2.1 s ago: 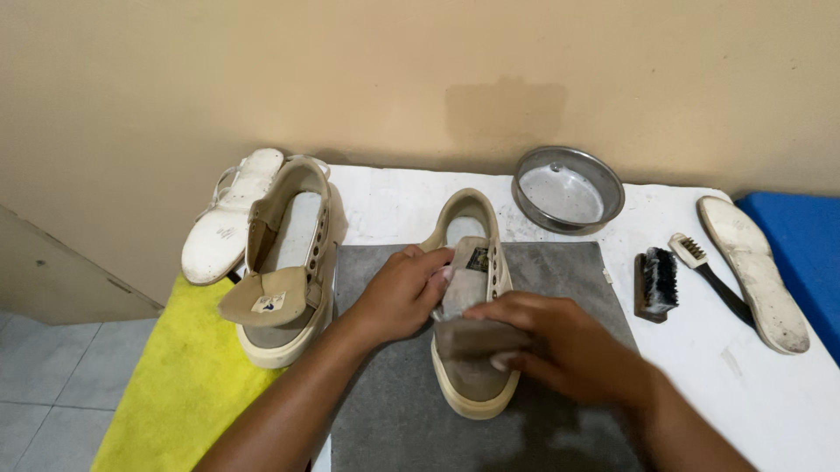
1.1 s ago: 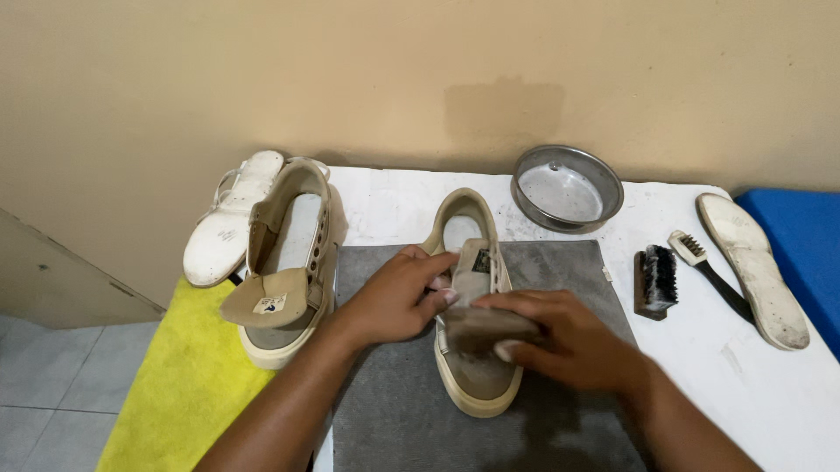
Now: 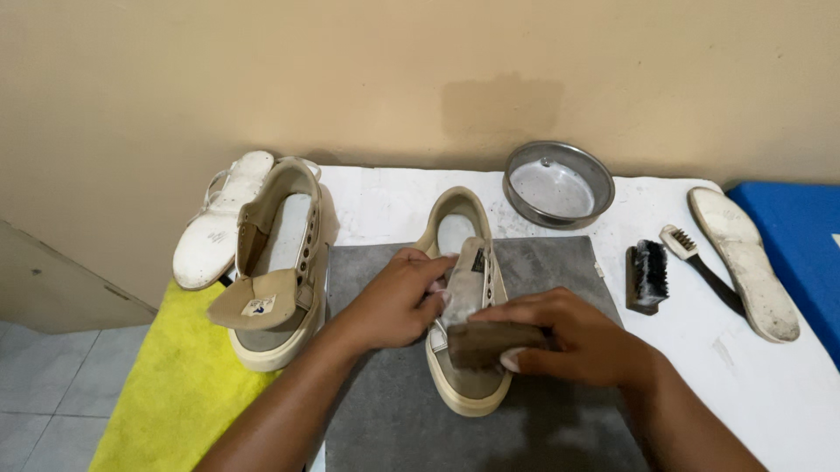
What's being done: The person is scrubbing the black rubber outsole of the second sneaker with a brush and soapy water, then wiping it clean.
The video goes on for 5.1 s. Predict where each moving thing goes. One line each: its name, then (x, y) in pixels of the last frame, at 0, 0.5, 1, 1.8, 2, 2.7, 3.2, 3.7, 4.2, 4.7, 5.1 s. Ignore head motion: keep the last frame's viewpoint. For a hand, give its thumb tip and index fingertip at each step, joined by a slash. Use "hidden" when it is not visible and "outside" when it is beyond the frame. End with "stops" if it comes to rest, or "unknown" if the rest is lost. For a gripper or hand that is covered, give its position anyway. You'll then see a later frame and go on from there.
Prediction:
large wooden scrub brush: (497, 344) (495, 309) (497, 347) (483, 316) (497, 339) (503, 323) (480, 322) (494, 356) (497, 317) (483, 341) (489, 349)
right hand: (501, 360)/(471, 317) (500, 344)/(482, 291) (499, 360)/(473, 320) (486, 353)/(465, 302) (500, 357)/(474, 313) (508, 336)/(486, 294) (486, 352)/(466, 300) (495, 362)/(467, 327) (497, 342)/(481, 293) (487, 359)/(464, 311) (491, 363)/(469, 320)

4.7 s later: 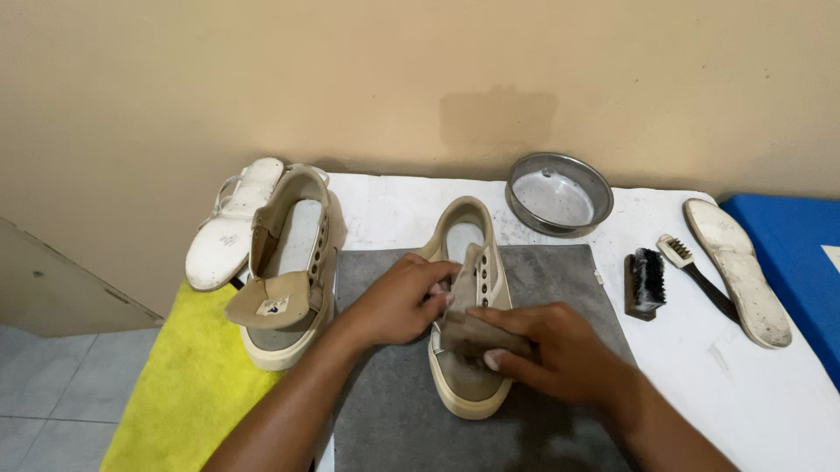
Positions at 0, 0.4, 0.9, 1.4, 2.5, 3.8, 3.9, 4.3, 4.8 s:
large wooden scrub brush: (488, 340) (495, 347) (502, 325) (488, 346) (495, 278) (488, 264) (478, 299) (497, 258) (725, 248)
beige canvas sneaker: (470, 302) (468, 306) (467, 299) (467, 306) (472, 313) (472, 310) (473, 326) (476, 309) (475, 311)
left hand: (448, 295)/(465, 270) (448, 296)/(466, 271) (447, 296)/(467, 275) (447, 296)/(466, 276) (453, 301)/(457, 293) (452, 301)/(446, 301) (457, 301)/(453, 298) (456, 296)/(457, 295) (464, 290)/(467, 260)
right hand: (492, 356)/(470, 311) (497, 360)/(475, 319) (502, 345)/(485, 303) (490, 362)/(467, 323) (500, 301)/(508, 253) (483, 304)/(495, 253) (480, 319)/(483, 265) (495, 296)/(508, 246) (702, 278)/(697, 227)

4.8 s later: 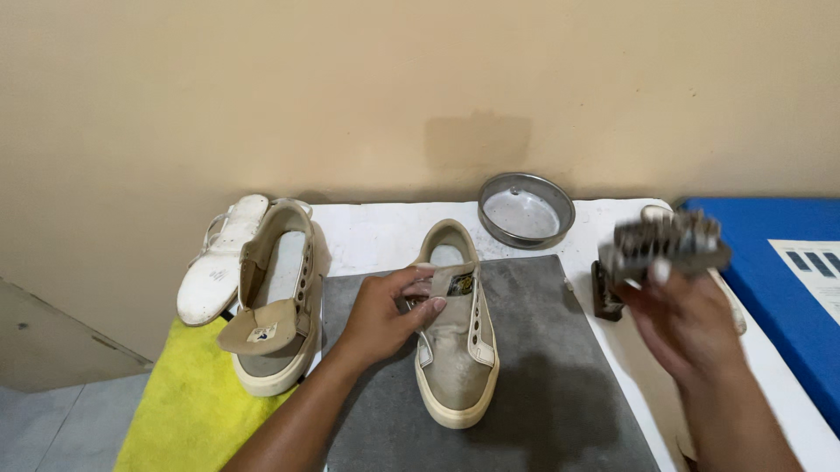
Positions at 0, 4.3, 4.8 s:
large wooden scrub brush: (667, 249) (739, 402) (739, 402)

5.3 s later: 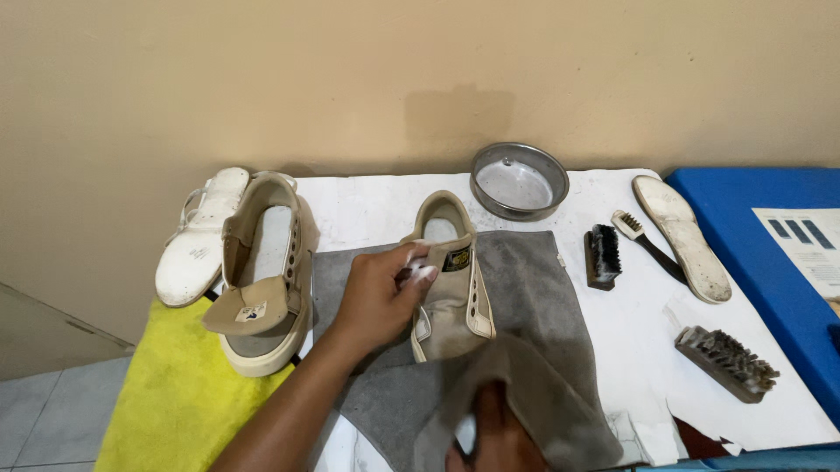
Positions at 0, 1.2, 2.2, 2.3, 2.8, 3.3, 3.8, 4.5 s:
gray microfiber towel: (492, 358) (497, 338) (472, 326) (461, 325) (499, 337) (500, 327) (496, 323) (463, 324)
left hand: (432, 273)/(434, 254) (420, 261)/(450, 241) (387, 395)/(399, 387) (388, 387)/(393, 389) (413, 333)/(387, 341) (444, 404)/(447, 367) (373, 380)/(381, 353) (412, 312)/(402, 276)
right hand: (437, 437)/(482, 366) (403, 365)/(405, 321) (452, 359)/(464, 334) (436, 361)/(449, 318) (450, 383)/(450, 361) (452, 358)/(446, 332) (467, 346)/(463, 333) (447, 347)/(464, 292)

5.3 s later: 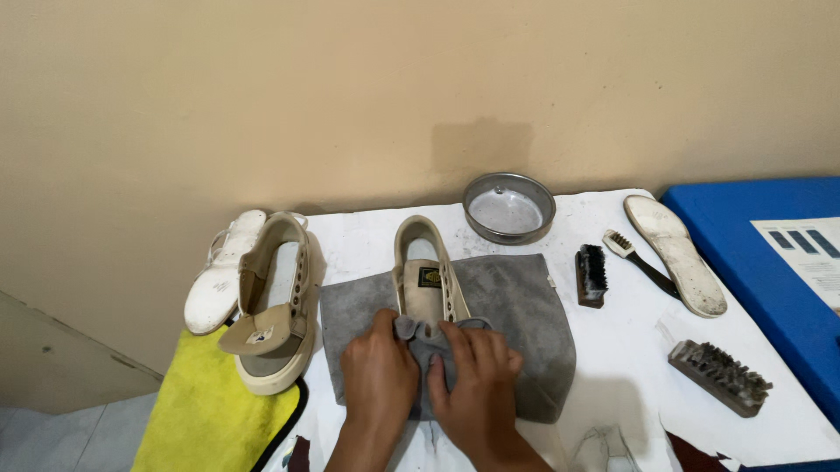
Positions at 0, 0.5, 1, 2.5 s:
beige canvas sneaker: (428, 305) (428, 320) (430, 325) (438, 311)
gray microfiber towel: (436, 341) (450, 359) (450, 365) (444, 370)
left hand: (391, 345)/(398, 326) (419, 394)/(428, 389) (427, 400)/(414, 373) (420, 408)/(446, 332)
right hand: (439, 359)/(441, 323) (446, 281)/(411, 243) (430, 299)/(428, 291) (453, 394)/(451, 370)

